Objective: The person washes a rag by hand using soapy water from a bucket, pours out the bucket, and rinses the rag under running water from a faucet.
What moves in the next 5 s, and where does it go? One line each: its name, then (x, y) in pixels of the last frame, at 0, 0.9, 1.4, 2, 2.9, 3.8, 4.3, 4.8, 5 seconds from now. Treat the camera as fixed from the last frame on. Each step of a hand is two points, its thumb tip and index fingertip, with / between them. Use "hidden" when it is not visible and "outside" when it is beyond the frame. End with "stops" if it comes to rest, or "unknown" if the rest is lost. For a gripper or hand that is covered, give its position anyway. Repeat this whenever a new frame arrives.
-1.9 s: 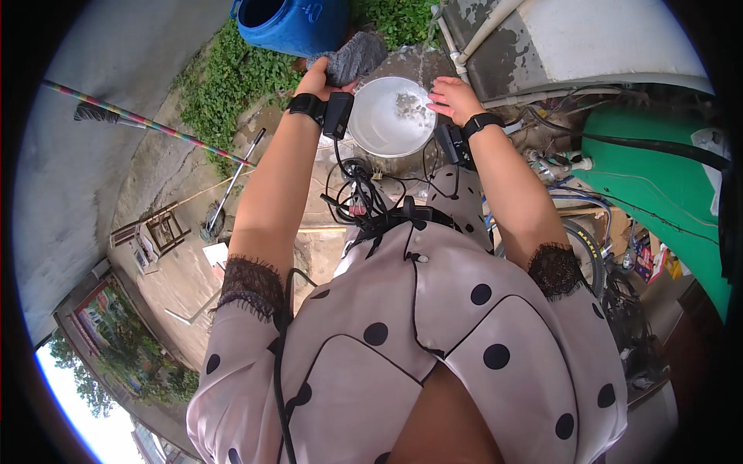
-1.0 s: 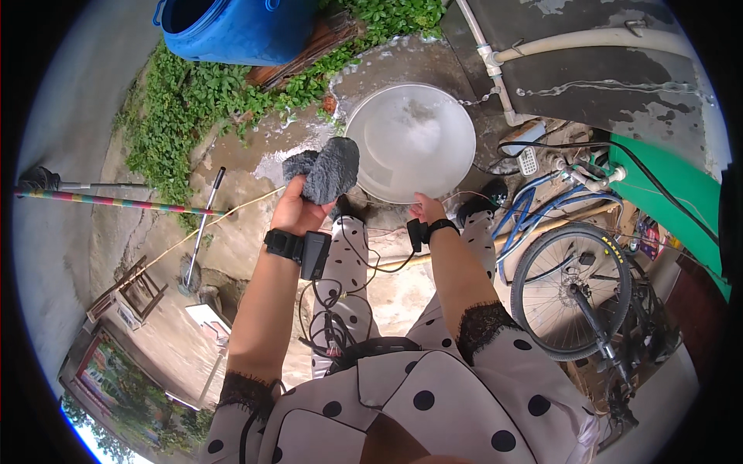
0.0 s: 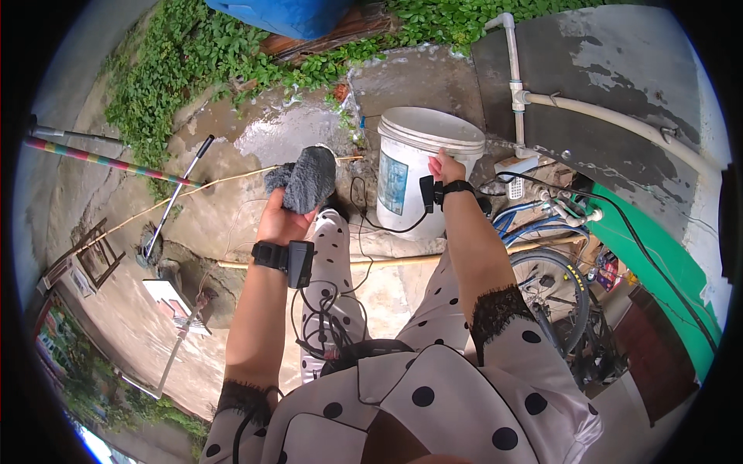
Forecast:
gray rag: (305, 179) (431, 151) (335, 180) (344, 178) (247, 192) (234, 272) (250, 255) (292, 245) (358, 226)
white plastic bucket: (424, 168) (443, 177) (439, 167) (467, 159) (408, 96) outside (455, 124) (499, 150) (511, 168)
left hand: (282, 184)/(296, 172) (417, 147)/(427, 143) (318, 184)/(327, 175) (321, 181)/(332, 168) (224, 204)/(240, 188) (216, 282)/(227, 271) (225, 264)/(239, 248) (272, 256)/(282, 227) (342, 234)/(353, 203)
right hand: (440, 147)/(437, 153) (471, 175)/(464, 173) (424, 130)/(420, 111) (461, 195)/(461, 185) (453, 108)/(472, 92) outside (448, 138)/(463, 129) (454, 190)/(452, 182) (456, 198)/(460, 184)

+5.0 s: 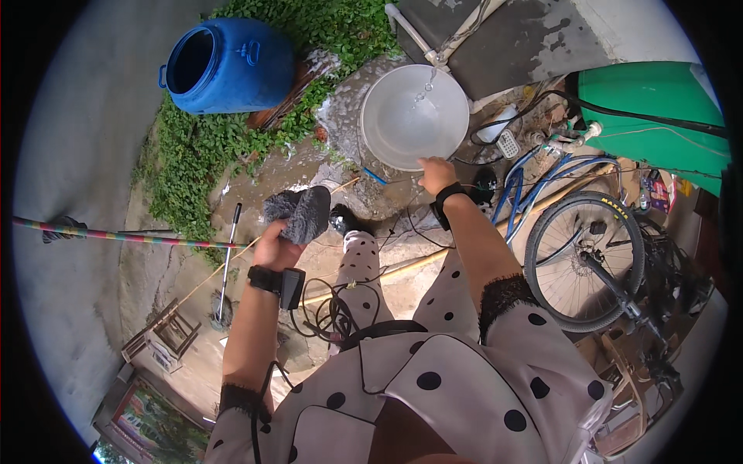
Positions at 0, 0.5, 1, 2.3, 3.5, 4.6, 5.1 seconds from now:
gray rag: (302, 213) (417, 83) (419, 60) (405, 67) (410, 77) (463, 64) (459, 40)
left hand: (288, 220)/(297, 201) (417, 71)/(416, 70) (401, 62)/(383, 45) (362, 50)/(358, 43) (368, 71)/(365, 66) (244, 185)/(256, 162) (250, 196)/(256, 175)
right hand: (422, 175)/(421, 162) (440, 82)/(431, 82) (450, 66)/(435, 66) (440, 58)/(445, 43) (449, 73)/(444, 64) (520, 40)/(500, 33) (530, 26)/(512, 14)

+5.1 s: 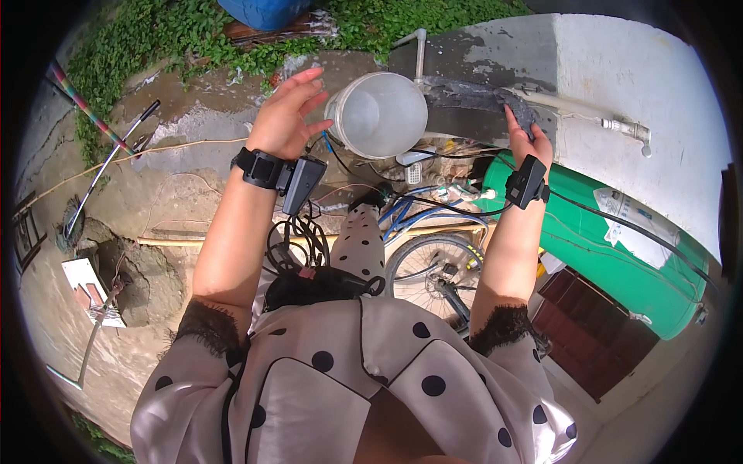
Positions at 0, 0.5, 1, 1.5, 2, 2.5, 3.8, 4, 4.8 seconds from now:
gray rag: (485, 99) (494, 104) (495, 108) (468, 104) (453, 104) (461, 106) (443, 106) (441, 105) (439, 115)
left hand: (315, 84)/(321, 72) (320, 88)/(324, 75) (319, 91)/(325, 78) (315, 91)/(322, 80) (324, 90)/(332, 81) (328, 90)/(335, 81) (442, 84)/(442, 100) (449, 88)/(449, 101) (444, 99)/(439, 103)
right hand: (531, 123)/(524, 109) (537, 133)/(529, 117) (548, 127)/(537, 111) (517, 111)/(497, 97) (486, 108)/(474, 102) (497, 109)/(488, 103) (466, 98)/(463, 103) (460, 93)/(459, 97) (466, 107)/(446, 108)

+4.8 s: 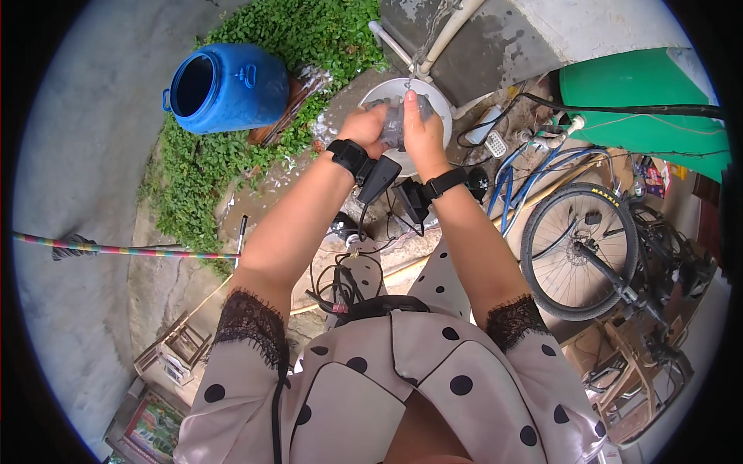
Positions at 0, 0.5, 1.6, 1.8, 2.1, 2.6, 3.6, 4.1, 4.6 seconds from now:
gray rag: (398, 121) (395, 119) (409, 85) (412, 85) (419, 94) (404, 105) (410, 100) (435, 96) (421, 89)
left hand: (392, 99)/(399, 102) (389, 107)/(382, 98) (377, 97)/(383, 86) (385, 90)/(395, 96) (396, 82)/(400, 89) (387, 92)/(389, 92) (355, 64)/(363, 74) (393, 51)/(410, 61) (386, 63)/(393, 64)
right hand: (403, 97)/(400, 107) (413, 80)/(396, 100) (437, 66)/(425, 69) (425, 78)/(428, 66) (435, 79)/(434, 70) (422, 76)/(415, 94) (451, 72)/(443, 69) (466, 77)/(454, 70) (461, 87)/(451, 75)

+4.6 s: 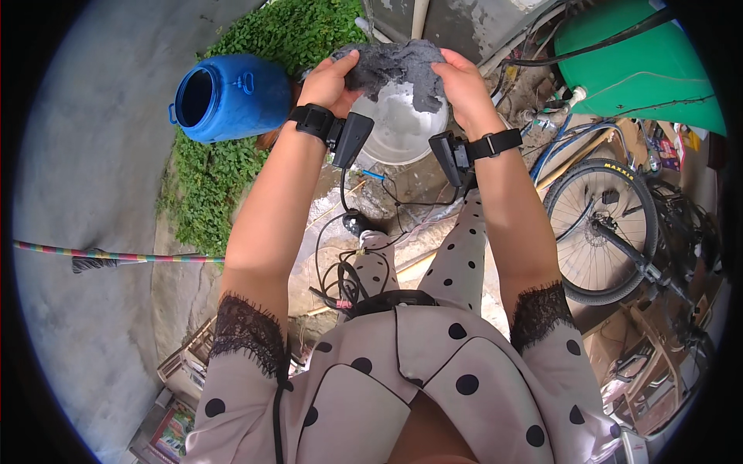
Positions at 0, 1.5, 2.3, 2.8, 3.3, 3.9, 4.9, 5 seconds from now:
gray rag: (395, 70) (378, 70) (350, 66) (398, 31) (429, 20) (432, 7) (370, 29) (374, 29)
left hand: (355, 49)/(365, 51) (330, 55)/(327, 52) (300, 45)/(304, 48) outside/(344, 3) outside outside outside outside
right hand: (433, 60)/(423, 52) (402, 34)/(408, 30) (386, 15)/(386, 8) outside outside outside outside outside

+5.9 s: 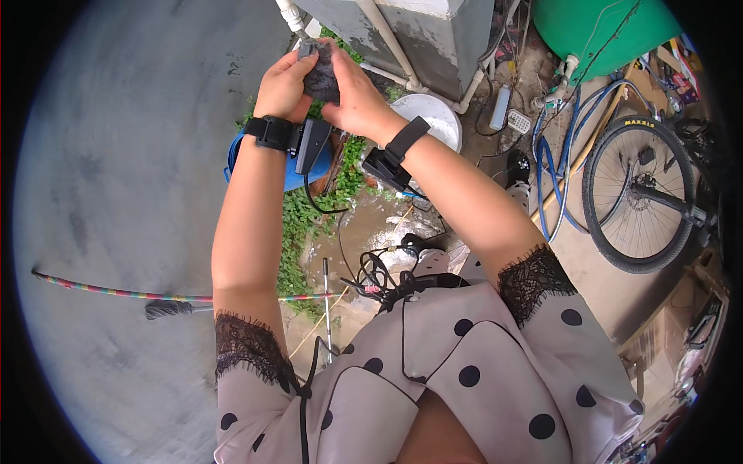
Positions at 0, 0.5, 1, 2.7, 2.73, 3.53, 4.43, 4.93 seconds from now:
gray rag: (320, 72) (333, 97) (337, 112) (393, 117) (394, 119) (393, 134) (381, 108) (371, 111)
left hand: (312, 52)/(327, 43) (308, 71)/(324, 59) (305, 90)/(316, 78) (369, 115)/(381, 111) (371, 119)/(381, 112) (394, 149)/(379, 119) (352, 98)/(353, 102) (356, 107)/(355, 105)
right hand: (335, 99)/(339, 45) (370, 118)/(369, 99) (404, 129)/(402, 121) (411, 113)/(403, 93) (414, 112)/(406, 91) (400, 121)/(403, 122) (406, 116)/(401, 111) (388, 104)/(391, 96)

